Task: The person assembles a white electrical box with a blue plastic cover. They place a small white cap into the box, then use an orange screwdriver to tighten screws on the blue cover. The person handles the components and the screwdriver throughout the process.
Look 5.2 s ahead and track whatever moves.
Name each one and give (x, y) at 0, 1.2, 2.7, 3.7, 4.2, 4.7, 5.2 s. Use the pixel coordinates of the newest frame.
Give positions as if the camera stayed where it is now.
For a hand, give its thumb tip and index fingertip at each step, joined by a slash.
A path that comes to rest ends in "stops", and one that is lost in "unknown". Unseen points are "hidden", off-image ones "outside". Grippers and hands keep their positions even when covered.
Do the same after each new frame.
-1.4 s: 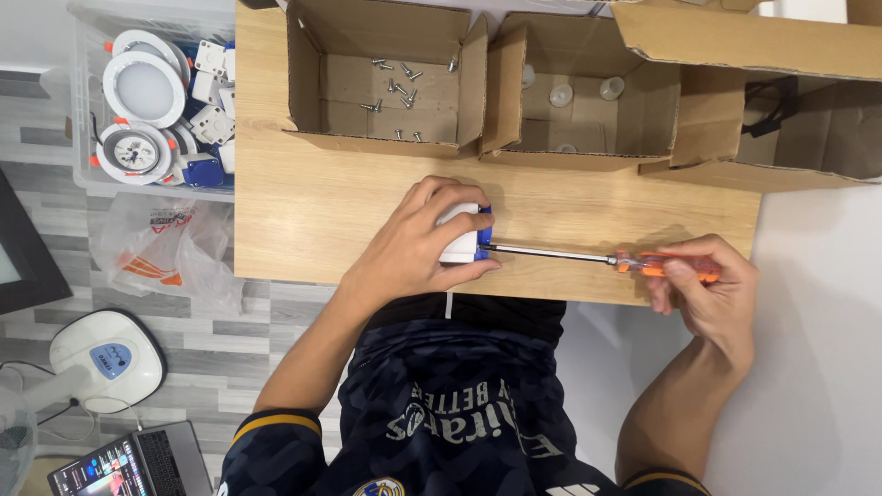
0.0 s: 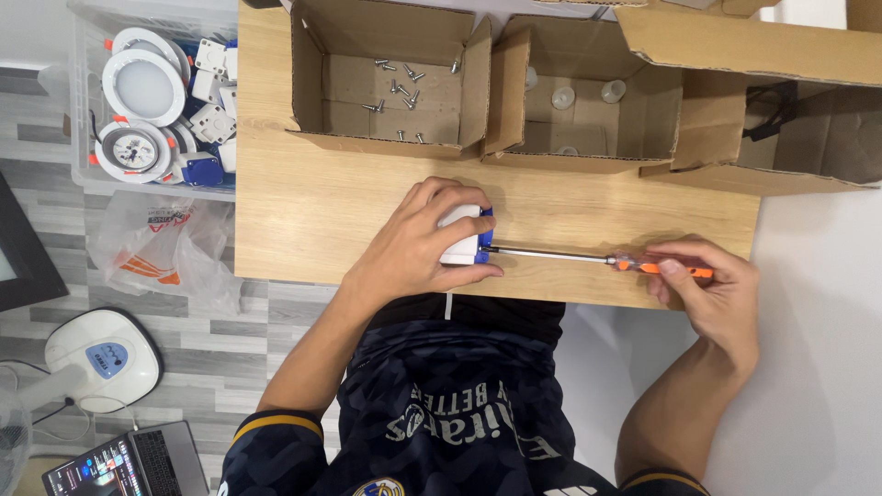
orange-handled screwdriver: (620, 262) (620, 262) (623, 261) (624, 263) (627, 263) (628, 259) (638, 256)
right hand: (662, 259)/(653, 252) (652, 278)/(663, 259) (659, 273)/(666, 254) (648, 282)/(681, 252) (653, 284)/(671, 277) (666, 276)/(678, 268) (675, 277)/(698, 279)

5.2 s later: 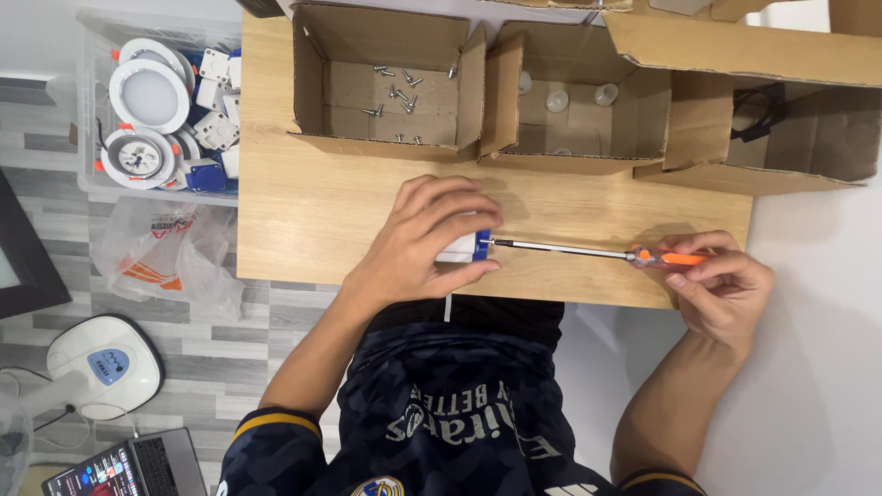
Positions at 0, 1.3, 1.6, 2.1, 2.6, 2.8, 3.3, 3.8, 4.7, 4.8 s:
orange-handled screwdriver: (634, 256) (646, 242) (647, 248) (633, 259) (627, 260) (624, 258) stops
left hand: (502, 264)/(496, 223) (483, 271)/(476, 203) (488, 253)/(484, 210) (495, 255)/(489, 224) (495, 252)/(494, 225) stops
right hand: (670, 277)/(692, 279) (698, 257)/(706, 243) (709, 256)/(710, 247) (692, 262)/(695, 254) (691, 263)/(685, 255) (691, 259)/(676, 253) (668, 268)/(683, 261) (681, 240)/(660, 251) (671, 245)/(665, 244) (671, 254)/(676, 239)

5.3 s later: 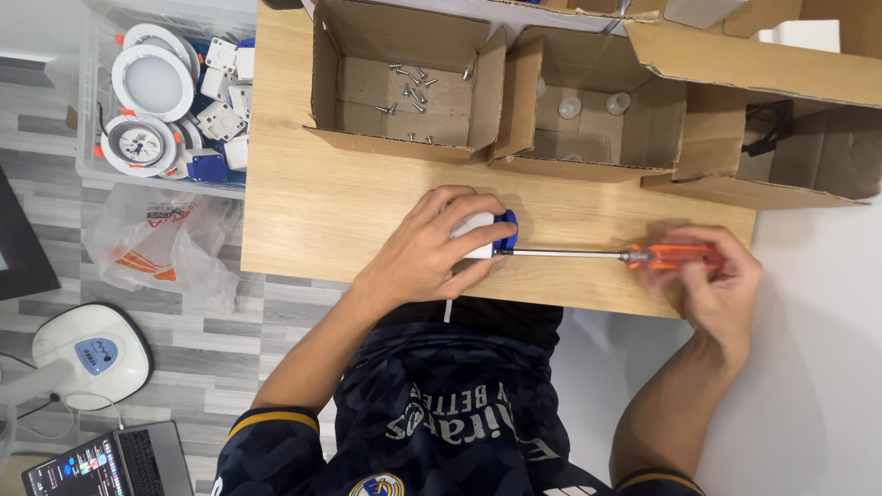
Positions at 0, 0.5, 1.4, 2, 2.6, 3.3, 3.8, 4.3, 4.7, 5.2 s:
orange-handled screwdriver: (631, 256) (633, 255) (630, 261) (634, 260) (632, 261) (631, 265) (647, 266) (649, 263) (659, 261) (665, 247)
small silver screw: (498, 252) (498, 251) (497, 252) (499, 252) (496, 253) (496, 254) (503, 253) (517, 249) hidden hidden
left hand: (499, 253)/(509, 229) (495, 251)/(510, 228) (499, 253)/(510, 229) (500, 253)/(510, 229) (499, 254)/(509, 230) (499, 253)/(508, 230) (500, 252)/(509, 232) (506, 249)/(514, 249) (440, 128)/(463, 125) (502, 274)/(503, 201)
right hand: (689, 256)/(671, 237) (664, 273)/(693, 255) (686, 270)/(659, 252) (663, 278)/(702, 246) (671, 276)/(688, 256) (664, 286)/(680, 272) (675, 286)/(706, 298) (676, 284)/(711, 294) (683, 286)/(720, 297) (722, 269)/(736, 253)

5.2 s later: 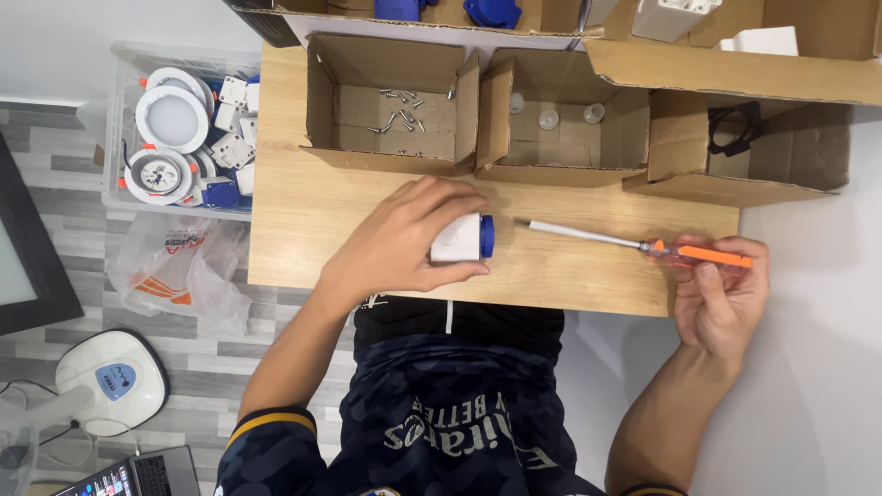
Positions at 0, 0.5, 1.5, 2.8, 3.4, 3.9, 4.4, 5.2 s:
orange-handled screwdriver: (650, 247) (637, 257) (625, 258) stops
left hand: (487, 273)/(485, 206) (488, 254)/(488, 230) (497, 259)/(495, 233) (493, 259)/(494, 238) stops
right hand: (706, 265)/(719, 249) (707, 260)/(707, 249) (691, 256)/(691, 248) (654, 274)/(677, 258) (648, 274)/(664, 257) (660, 249)/(645, 254) (652, 275)/(675, 257) (648, 275)/(675, 253)

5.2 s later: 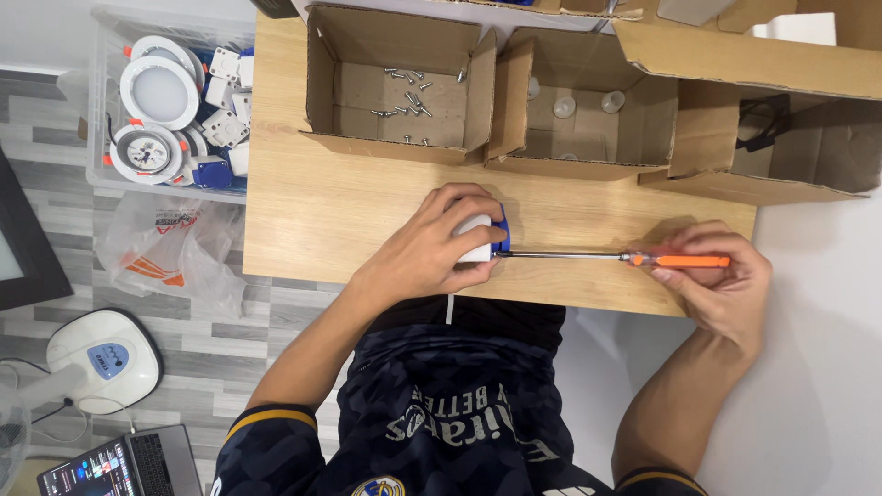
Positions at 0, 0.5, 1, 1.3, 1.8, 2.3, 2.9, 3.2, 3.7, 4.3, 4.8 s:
orange-handled screwdriver: (630, 258) (629, 262) (627, 264) (629, 260) (629, 262) (629, 260) (635, 266) (632, 268) (636, 260) (657, 265) (641, 238)
right hand: (659, 274)/(689, 252) (662, 273)/(675, 252) (676, 256)/(666, 257) (655, 278)/(675, 271) (668, 267)/(675, 254) (682, 256)/(675, 236) (666, 283)/(705, 265) (680, 261)/(677, 261) (678, 292)/(702, 242) (697, 287)/(728, 279) (667, 259)/(697, 254)

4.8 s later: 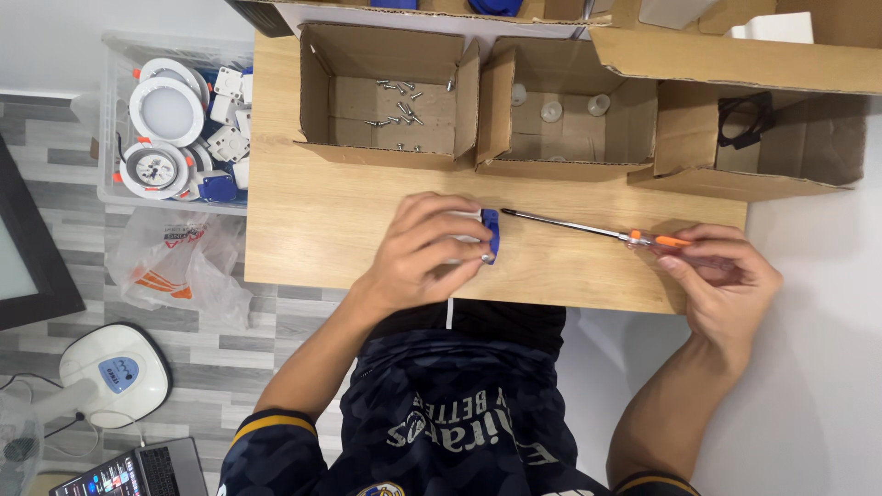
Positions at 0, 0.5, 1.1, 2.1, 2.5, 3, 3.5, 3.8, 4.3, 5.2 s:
orange-handled screwdriver: (633, 238) (610, 229) (609, 225) (609, 225) (609, 225) (609, 225) (609, 225) (609, 225) (609, 225) (606, 277)
white electrical box: (460, 234) (460, 234) (457, 237) (446, 235) (444, 230) (426, 221) (410, 213) stops
blue socket cover with black insert: (491, 236) (491, 236) (491, 236) (496, 252) (503, 256) (537, 252) (524, 250) (532, 255) (555, 257) (472, 238)
black rubber gasket: hidden hidden hidden (493, 250) (496, 258) (533, 254) (787, 137) (745, 120) stops
small silver screw: (487, 256) (390, 92) hidden hidden hidden hidden hidden hidden hidden hidden
left hand: (487, 253)/(483, 255) (389, 95)/(392, 73) (480, 259)/(481, 221) (482, 229)/(491, 222) (497, 232)/(502, 228) (539, 245)/(547, 233) (797, 93)/(779, 119) (753, 195)/(704, 165) (585, 291)/(551, 220) (497, 241)/(486, 217)
right hand: (659, 258)/(688, 252) (627, 250)/(647, 239) (551, 263)/(571, 236) (481, 269)/(502, 221) (484, 271)/(517, 225) (506, 275)/(556, 223) (500, 270)/(548, 217) (505, 268)/(552, 231) (568, 294)/(593, 247) (603, 283)/(598, 260)

